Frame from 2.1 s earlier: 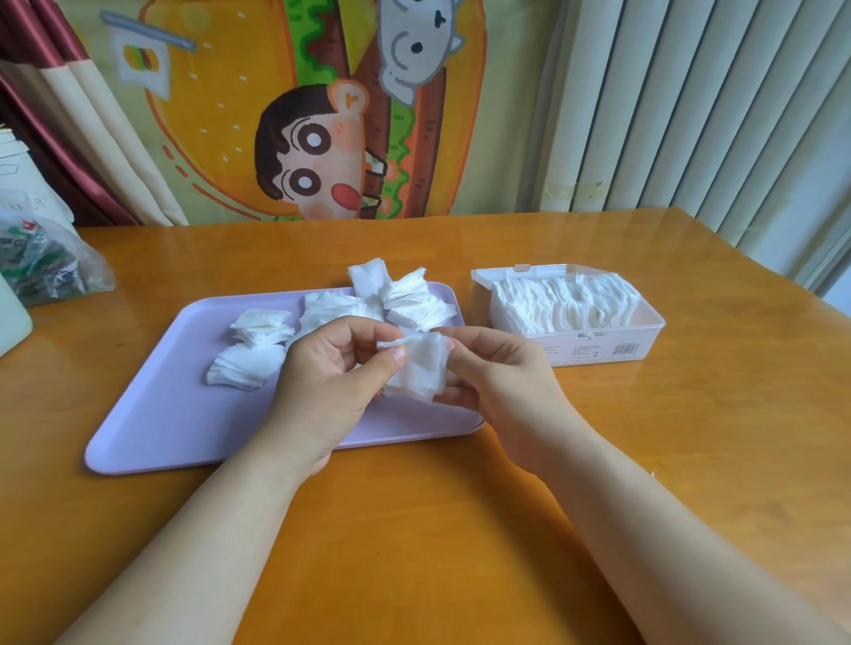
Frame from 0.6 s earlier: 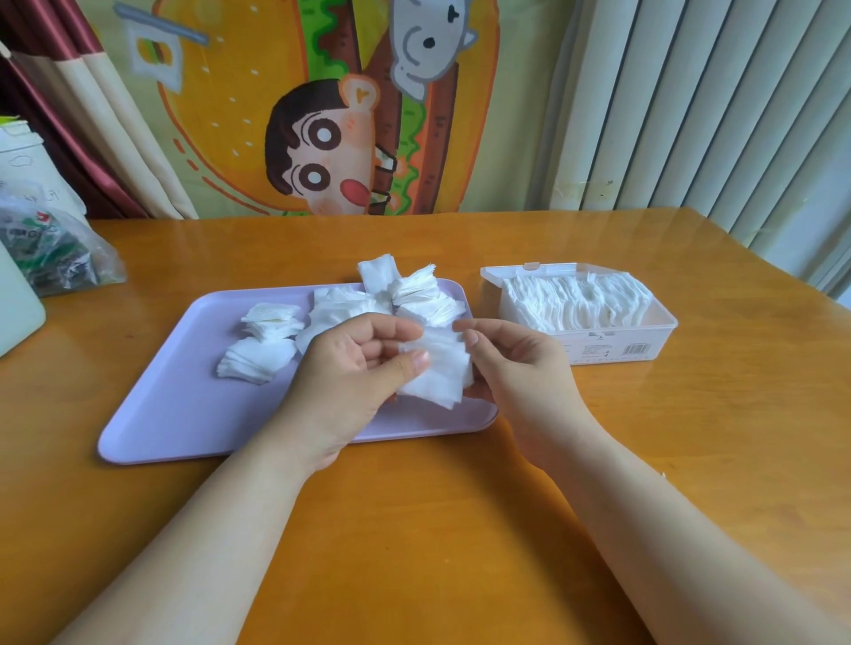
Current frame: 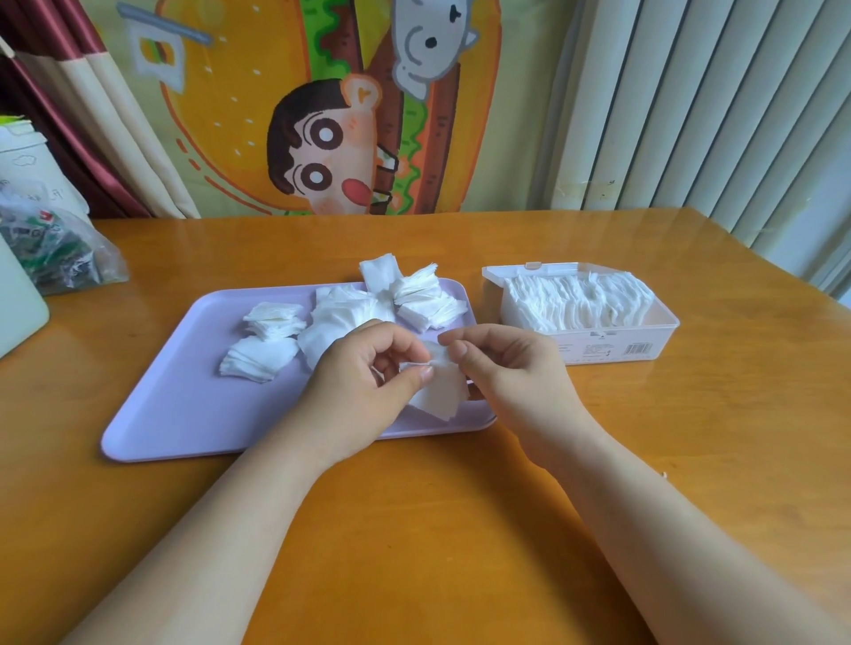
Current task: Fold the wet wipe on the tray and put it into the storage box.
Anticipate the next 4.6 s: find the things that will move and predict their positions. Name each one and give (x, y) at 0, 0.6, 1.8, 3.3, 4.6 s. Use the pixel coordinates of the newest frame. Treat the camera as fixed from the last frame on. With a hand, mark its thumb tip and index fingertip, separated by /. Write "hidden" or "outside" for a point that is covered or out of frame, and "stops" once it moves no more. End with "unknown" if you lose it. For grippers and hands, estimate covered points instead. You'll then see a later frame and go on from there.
stack of white folded wipes: (437, 382) (440, 370) (432, 357) (448, 365) (447, 358)
left hand: (429, 369)/(426, 362) (426, 364)/(423, 344) (425, 371)/(421, 327) (417, 349)/(422, 337) (440, 381)/(436, 327)
right hand: (459, 347)/(445, 344) (465, 337)/(449, 333) (453, 359)/(442, 327) (440, 367)/(438, 328) (436, 363)/(430, 349)

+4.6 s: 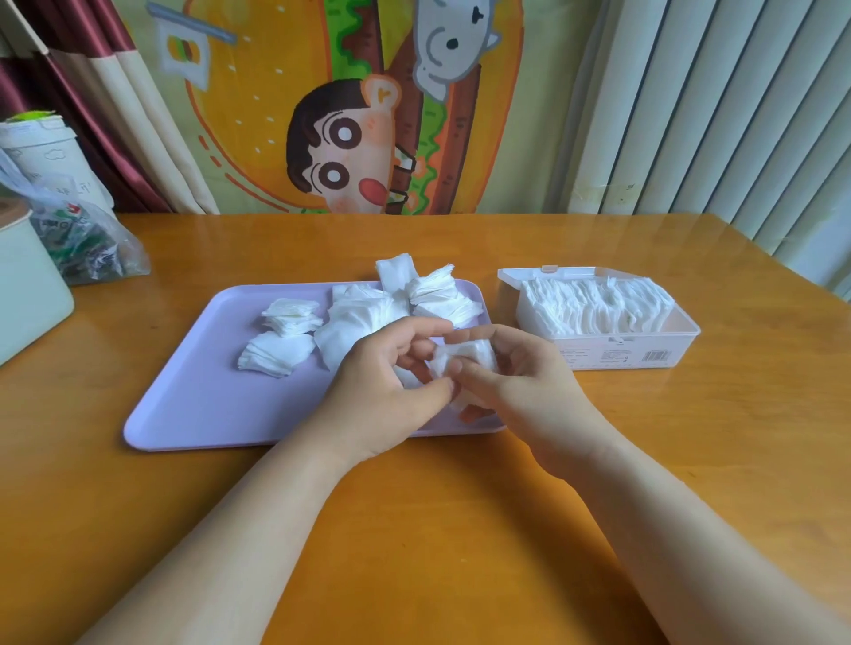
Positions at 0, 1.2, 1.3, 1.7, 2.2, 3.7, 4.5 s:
stack of white folded wipes: (464, 359) (472, 343) (473, 345) (479, 341) (447, 370) (479, 346) (485, 338)
white folded wipe: hidden (396, 369) (394, 366) (439, 365) (440, 370) hidden hidden
white folded wipe: hidden (420, 401) (420, 401) (420, 401) (420, 401) (416, 350) (413, 357)
left hand: (456, 381)/(454, 328) (414, 389)/(401, 342) (411, 384)/(399, 358) (433, 364)/(440, 341) (438, 369)/(430, 360) (394, 325)/(403, 327) (421, 362)/(423, 340)
right hand: (453, 364)/(448, 350) (481, 354)/(477, 358) (479, 354)/(481, 354) (475, 349)/(466, 346) (457, 355)/(454, 364) (483, 344)/(478, 338) (489, 341)/(486, 332)

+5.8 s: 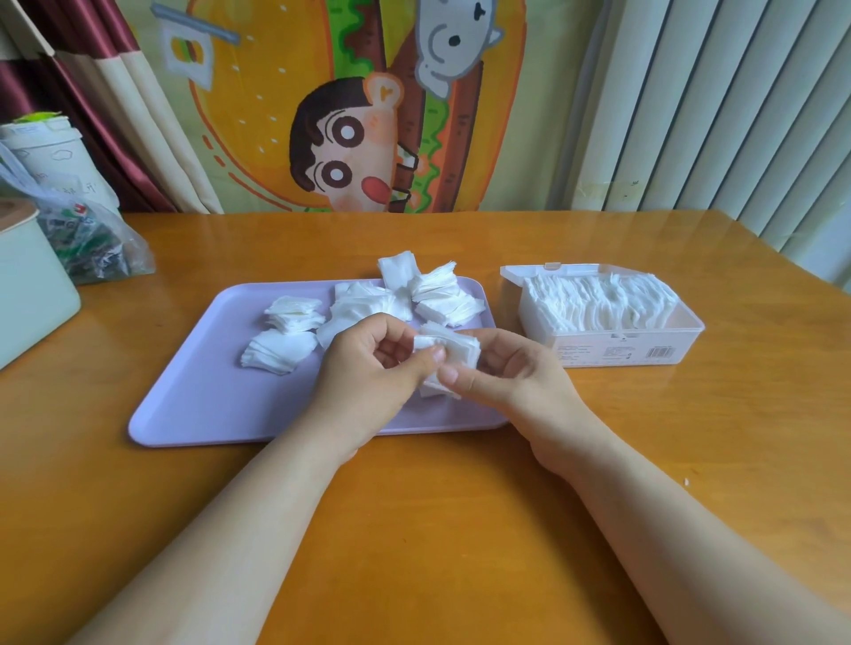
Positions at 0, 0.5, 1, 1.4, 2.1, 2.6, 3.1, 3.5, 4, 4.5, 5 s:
stack of white folded wipes: (448, 354) (457, 342) (529, 275) (600, 300) (558, 316) hidden hidden hidden hidden hidden hidden
white folded wipe: (451, 362) (451, 362) (451, 362) (451, 362) (451, 362) (447, 364) (423, 320) (425, 298) (484, 273) (484, 277) (463, 291)
white folded wipe: (398, 270) (398, 270) (398, 270) (398, 270) (398, 270) (398, 270) (398, 270) (398, 270) (402, 269) (407, 269) (415, 280)
left hand: (437, 352)/(421, 350) (448, 359)/(453, 347) (509, 273)/(518, 268) (559, 310)/(554, 301) (550, 313)/(549, 305) (447, 369)/(441, 340) (421, 340)/(424, 305) (412, 309)/(427, 309) (425, 276)/(431, 261) (402, 287)/(405, 250) (409, 285)/(424, 292)
right hand: (447, 373)/(446, 354) (451, 359)/(449, 333) (533, 281)/(520, 303) (618, 284)/(675, 302) (565, 304)/(585, 320) (522, 296)/(534, 342) (453, 352)/(457, 324) (448, 323)/(428, 341) (483, 304)/(475, 310) (486, 304)/(475, 309) (465, 305)/(452, 326)

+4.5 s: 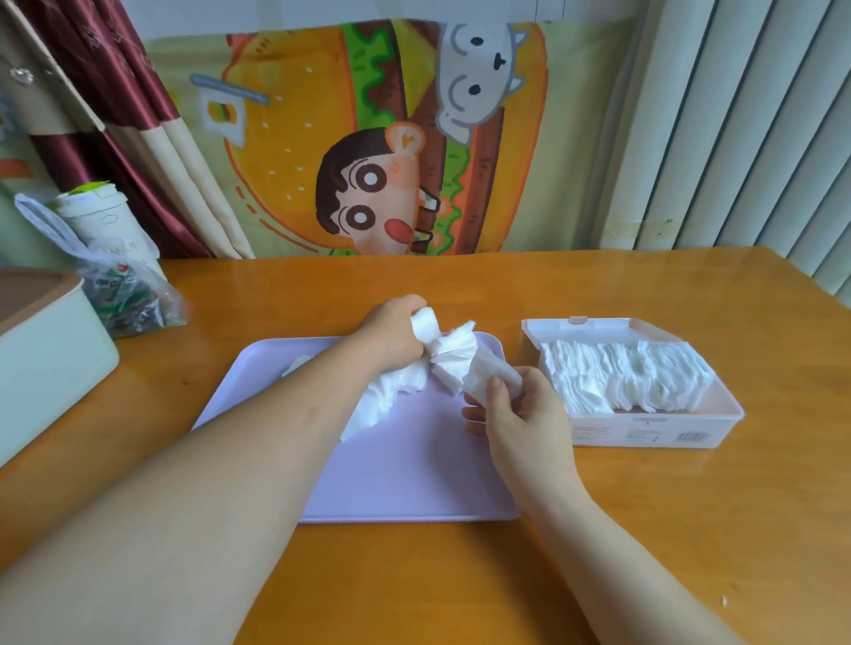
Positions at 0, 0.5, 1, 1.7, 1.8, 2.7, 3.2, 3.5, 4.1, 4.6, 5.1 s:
white folded wipe: (491, 379) (460, 403) (414, 438) (406, 430) (408, 431) (409, 439) (404, 454) (399, 458) (404, 446) stops
white folded wipe: (424, 326) (423, 364) (425, 396) (431, 407) (432, 407) (437, 417) (433, 424) (429, 427) (411, 402) (437, 417) (431, 415)
left hand: (418, 345)/(422, 305) (419, 367)/(434, 373) (418, 401)/(434, 399) (423, 410)/(420, 412) (424, 410)/(418, 415) (416, 430)/(427, 421) (422, 410)/(423, 404) (419, 407)/(415, 406) (384, 393)/(386, 388) (428, 424)/(428, 421) (421, 414)/(418, 413)
right hand: (500, 379)/(488, 384) (478, 381)/(464, 402) (451, 395)/(439, 394) (461, 396)/(441, 406) (463, 396)/(443, 410) (449, 420)/(442, 405) (445, 419)/(438, 392) (443, 416)/(434, 394) (455, 404)/(456, 398) (455, 406)/(450, 394) (457, 409)/(440, 396)

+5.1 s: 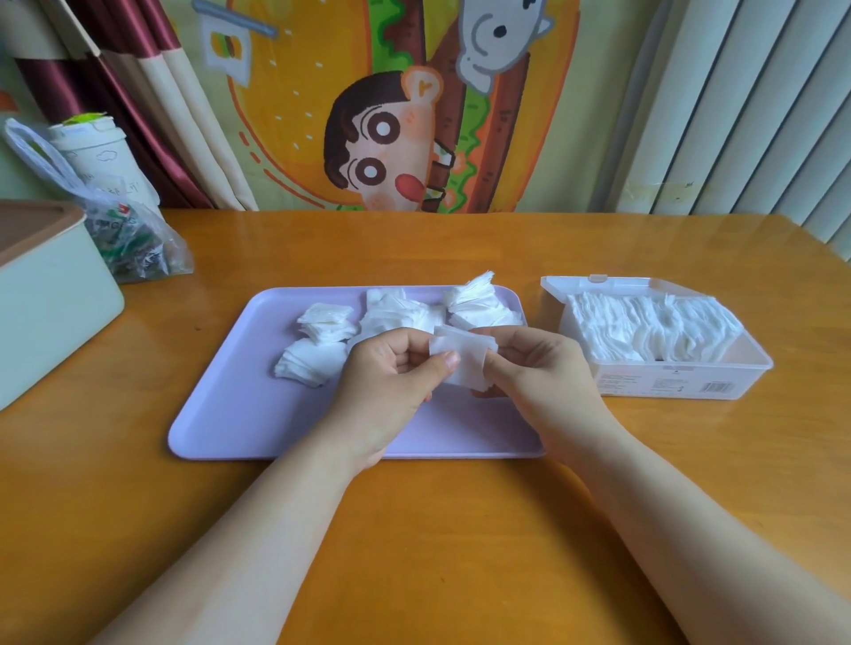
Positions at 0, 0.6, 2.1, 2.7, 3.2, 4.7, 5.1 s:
white folded wipe: (464, 359) (462, 356) (467, 367) (468, 364) (465, 367) (448, 366) (445, 372)
white folded wipe: hidden hidden (409, 367) (415, 374) (417, 372) (441, 374) (439, 371)
left hand: (449, 358)/(445, 358) (460, 363)/(440, 329) (399, 369)/(390, 343) (406, 371)/(398, 370) (406, 365)/(413, 336) (436, 370)/(435, 374) (441, 371)/(422, 371)
right hand: (485, 355)/(469, 342) (470, 363)/(464, 359) (460, 351)/(460, 358) (465, 359)/(461, 356) (463, 363)/(458, 357) (464, 349)/(449, 342) (438, 369)/(442, 346)

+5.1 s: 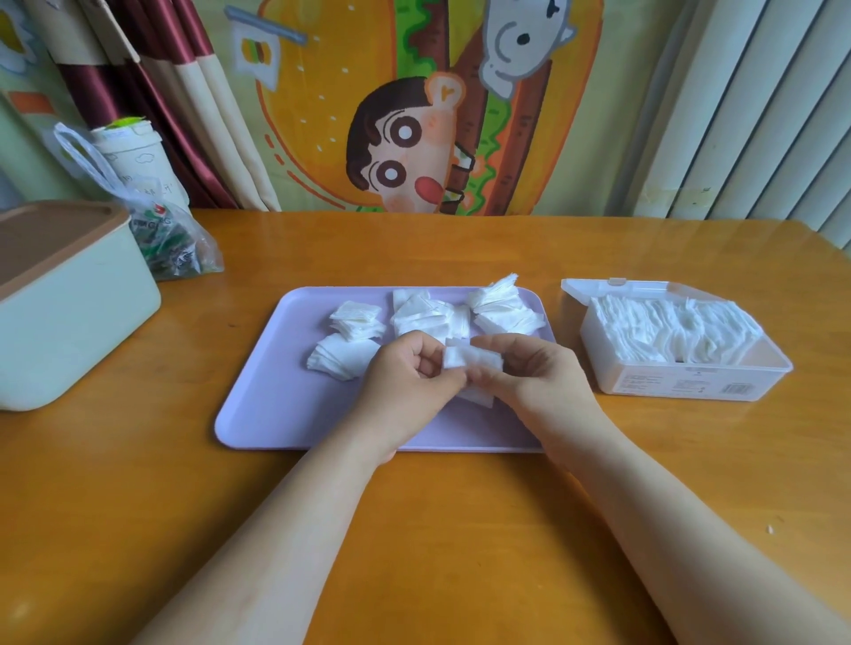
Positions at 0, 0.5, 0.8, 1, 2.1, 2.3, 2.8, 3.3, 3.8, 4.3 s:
white folded wipe: (475, 370) (496, 355) (505, 352) (504, 353) (504, 355) (512, 347) (562, 360) (557, 399) (548, 397) (564, 384)
white folded wipe: hidden (444, 349) (443, 372) (443, 371) (466, 367) (477, 364) (470, 367) (506, 403) (542, 398) (559, 385)
left hand: (471, 369)/(452, 368) (435, 348)/(436, 325) (428, 358)/(431, 352) (431, 362)/(421, 354) (465, 360)/(460, 353) (478, 358)/(470, 344) (468, 359)/(459, 348) (504, 402)/(500, 377) (535, 386)/(527, 372) (554, 369)/(539, 351)
right hand: (469, 367)/(472, 345) (510, 351)/(505, 330) (518, 343)/(519, 321) (514, 345)/(513, 323) (502, 351)/(504, 336) (507, 347)/(508, 338) (566, 354)/(568, 341) (547, 389)/(552, 361) (563, 389)/(545, 378) (564, 387)/(563, 362)

